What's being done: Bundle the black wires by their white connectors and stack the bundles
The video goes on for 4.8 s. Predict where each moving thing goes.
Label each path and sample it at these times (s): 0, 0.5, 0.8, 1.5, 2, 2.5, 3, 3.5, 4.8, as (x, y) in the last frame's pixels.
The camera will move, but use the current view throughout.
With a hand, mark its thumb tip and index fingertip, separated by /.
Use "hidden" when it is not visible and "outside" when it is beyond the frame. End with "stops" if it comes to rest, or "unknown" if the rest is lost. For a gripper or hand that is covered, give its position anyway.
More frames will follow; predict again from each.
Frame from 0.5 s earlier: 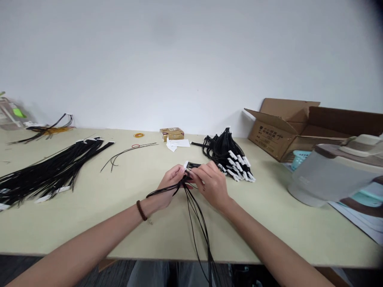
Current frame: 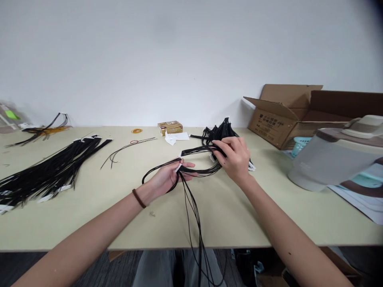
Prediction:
left hand: (184, 161)/(186, 164) (181, 159)/(183, 162) (183, 161)/(183, 162) (184, 162)/(182, 163) (179, 159)/(178, 159) (178, 158)/(180, 163) stops
right hand: (217, 148)/(213, 142) (202, 162)/(193, 162) (190, 172)/(185, 173) (190, 172)/(185, 173) (196, 161)/(190, 161) (223, 143)/(220, 138) (198, 164)/(196, 165) (198, 164)/(196, 165) (195, 165)/(197, 172)

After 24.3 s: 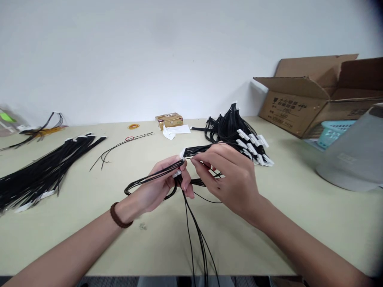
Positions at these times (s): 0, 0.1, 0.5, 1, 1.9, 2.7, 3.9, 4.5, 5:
black wire bundle with white connectors: (179, 173) (179, 172) (179, 174) (180, 177) (182, 178) (172, 168) stops
left hand: (183, 161)/(182, 174) (183, 161)/(182, 174) (182, 159)/(184, 176) (182, 161)/(187, 179) (184, 163)/(188, 181) (177, 159)/(177, 160) (178, 159)/(178, 160) (172, 156)/(174, 158) (174, 152)/(181, 159)
right hand: (202, 160)/(196, 166) (201, 161)/(195, 167) (200, 163)/(194, 170) (195, 166)/(192, 170) (197, 165)/(192, 174) (186, 176)/(177, 175) (186, 174)/(176, 175) unknown

